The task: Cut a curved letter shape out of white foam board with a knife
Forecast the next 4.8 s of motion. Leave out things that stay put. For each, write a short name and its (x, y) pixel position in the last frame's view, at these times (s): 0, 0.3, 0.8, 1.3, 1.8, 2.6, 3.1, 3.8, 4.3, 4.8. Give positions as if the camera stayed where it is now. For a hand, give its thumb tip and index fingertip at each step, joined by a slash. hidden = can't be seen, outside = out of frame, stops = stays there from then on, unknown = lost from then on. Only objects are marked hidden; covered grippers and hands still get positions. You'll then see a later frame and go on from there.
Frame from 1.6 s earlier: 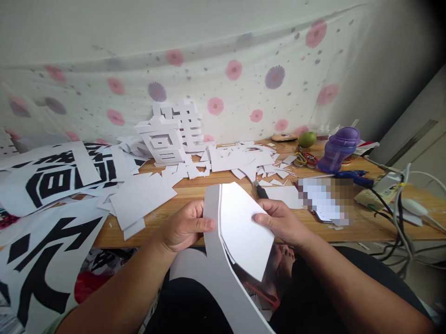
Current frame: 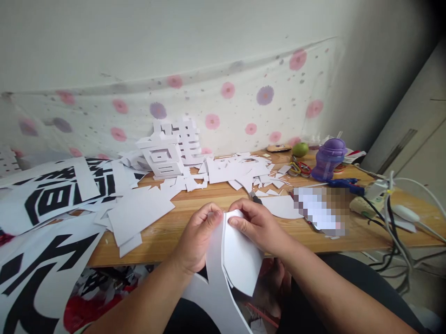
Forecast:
white foam curved letter shape: (216, 282) (213, 284) (206, 290) (211, 286) (210, 287) (203, 258) (220, 239) (189, 264) (201, 264) (204, 267)
white foam fan-shaped offcut: (242, 254) (240, 259) (237, 260) (243, 261) (241, 261) (198, 202) stops
black utility knife: (256, 199) (256, 199) (256, 199) (256, 199) (256, 199) (256, 199) (256, 199) (256, 207) (228, 240) (235, 237)
left hand: (222, 210)/(217, 224) (222, 211)/(215, 224) (220, 216)/(213, 230) (226, 209)/(216, 224) (226, 211)/(216, 223) (191, 190)/(190, 206) (218, 216)/(211, 198) (194, 222)/(213, 212) (206, 225)/(221, 215) (209, 230)/(228, 222)
right hand: (227, 219)/(230, 218) (227, 220)/(233, 222) (225, 229)/(232, 228) (221, 232)/(230, 227) (221, 232)/(228, 226) (228, 206)/(233, 209) (218, 237)/(226, 246) (262, 222)/(256, 207) (233, 251)/(231, 243) (238, 249)/(238, 237)

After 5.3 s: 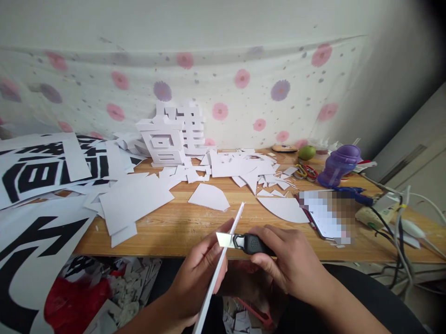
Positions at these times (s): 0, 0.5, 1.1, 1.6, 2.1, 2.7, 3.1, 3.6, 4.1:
white foam curved letter shape: (217, 269) (219, 272) (221, 278) (212, 275) (208, 244) (220, 238) (229, 269) stops
black utility knife: (252, 244) (265, 233) (269, 234) (271, 223) (281, 221) (297, 241) (259, 262) (266, 248) (266, 248)
left hand: (223, 238)/(232, 226) (224, 241)/(239, 232) (225, 250)/(243, 242) (219, 243)/(235, 244) (222, 239)/(229, 247) (215, 231)/(204, 199) (222, 245)/(220, 209) (223, 254)/(230, 217) (220, 256)/(226, 217)
right hand: (255, 255)/(249, 237) (267, 245)/(261, 229) (271, 245)/(262, 227) (273, 230)/(265, 220) (262, 220)/(267, 220) (286, 258)/(268, 247) (258, 284)/(258, 268) (260, 265)/(269, 252) (261, 262)/(271, 251)

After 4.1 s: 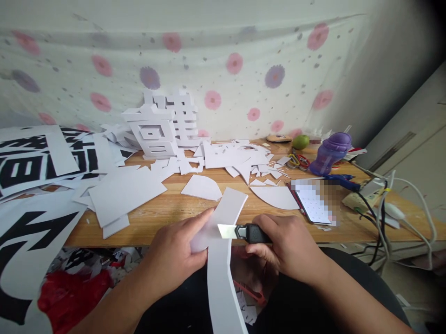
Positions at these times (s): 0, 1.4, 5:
white foam curved letter shape: (220, 252) (202, 223) (205, 255)
black utility knife: (253, 233) (272, 210) (239, 240)
left hand: (209, 243)/(215, 206) (202, 224)/(231, 224) (218, 229)/(223, 213)
right hand: (247, 246)/(259, 236) (259, 205)/(257, 208) (233, 256)/(240, 248)

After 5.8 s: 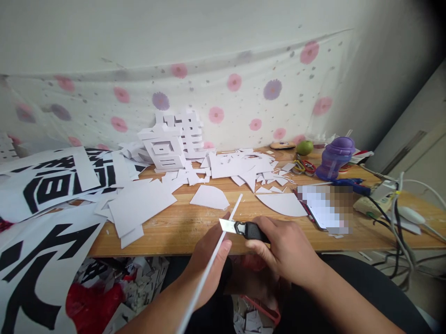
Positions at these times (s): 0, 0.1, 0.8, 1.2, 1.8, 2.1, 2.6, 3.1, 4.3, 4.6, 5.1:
white foam curved letter shape: (212, 260) (207, 252) (228, 235) (232, 235) (223, 268) (227, 271) (224, 273) (222, 274) (223, 273) (222, 269) (217, 249)
black utility knife: (252, 231) (260, 218) (284, 224) (289, 231) (255, 249) (256, 250) (255, 254) (260, 247) (264, 236) (284, 206) (262, 243)
left hand: (230, 239)/(233, 250) (231, 239)/(227, 264) (234, 234)/(224, 218) (240, 246)/(201, 207) (238, 277)/(225, 217) (233, 282)/(229, 223) (217, 274)/(230, 226) (212, 281)/(227, 231) (213, 281)/(227, 235) (205, 265)/(228, 224) (208, 268)/(221, 213)
right hand: (247, 239)/(256, 236) (253, 222)/(262, 223) (261, 224)/(270, 226) (261, 234)/(271, 237) (251, 260)/(261, 266) (253, 261)/(266, 263) (252, 267)/(267, 266) (256, 261)/(265, 257) (260, 248)/(268, 244) (279, 206)/(276, 218) (240, 267)/(245, 260)

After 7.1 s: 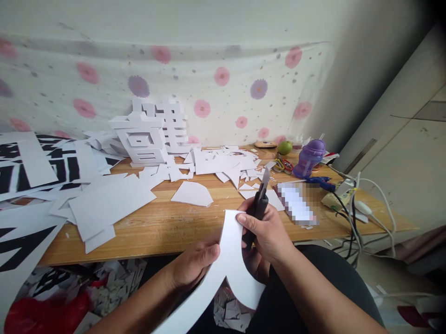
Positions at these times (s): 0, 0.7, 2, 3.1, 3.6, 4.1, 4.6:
white foam curved letter shape: (229, 260) (181, 279) (181, 261) hidden (214, 257) (227, 269) (227, 266)
black utility knife: (258, 207) (233, 236) (251, 216) (262, 214) (252, 225) (257, 228) (262, 223)
right hand: (236, 215)/(241, 213) (229, 247)/(231, 235) (249, 219)/(249, 222) (255, 224)/(249, 216) (237, 226)/(238, 225) (238, 230)/(241, 230) (239, 229)/(243, 222)

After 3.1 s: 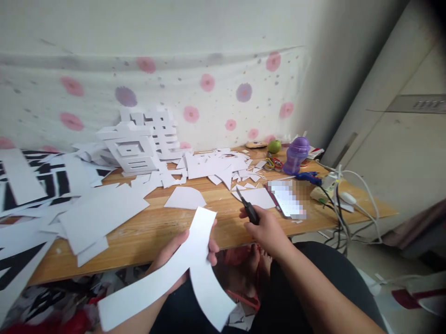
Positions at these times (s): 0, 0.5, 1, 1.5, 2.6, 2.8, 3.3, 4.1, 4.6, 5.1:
white foam curved letter shape: hidden (203, 258) (215, 269) (215, 266) (215, 267) (204, 267) (198, 267) (190, 234) (186, 218) (192, 202)
black utility knife: (251, 212) (239, 224) (242, 226) (245, 221) (244, 221) (242, 220) (233, 229) (243, 232) (247, 228) (248, 223)
right hand: (244, 223)/(239, 216) (223, 226)/(227, 226) (223, 230)/(228, 230) (223, 229)/(229, 222) (223, 226)/(230, 221) (226, 225)/(230, 222) (221, 236)/(234, 235) (233, 223)/(230, 234) (229, 227)/(238, 228) (230, 218)/(239, 219)

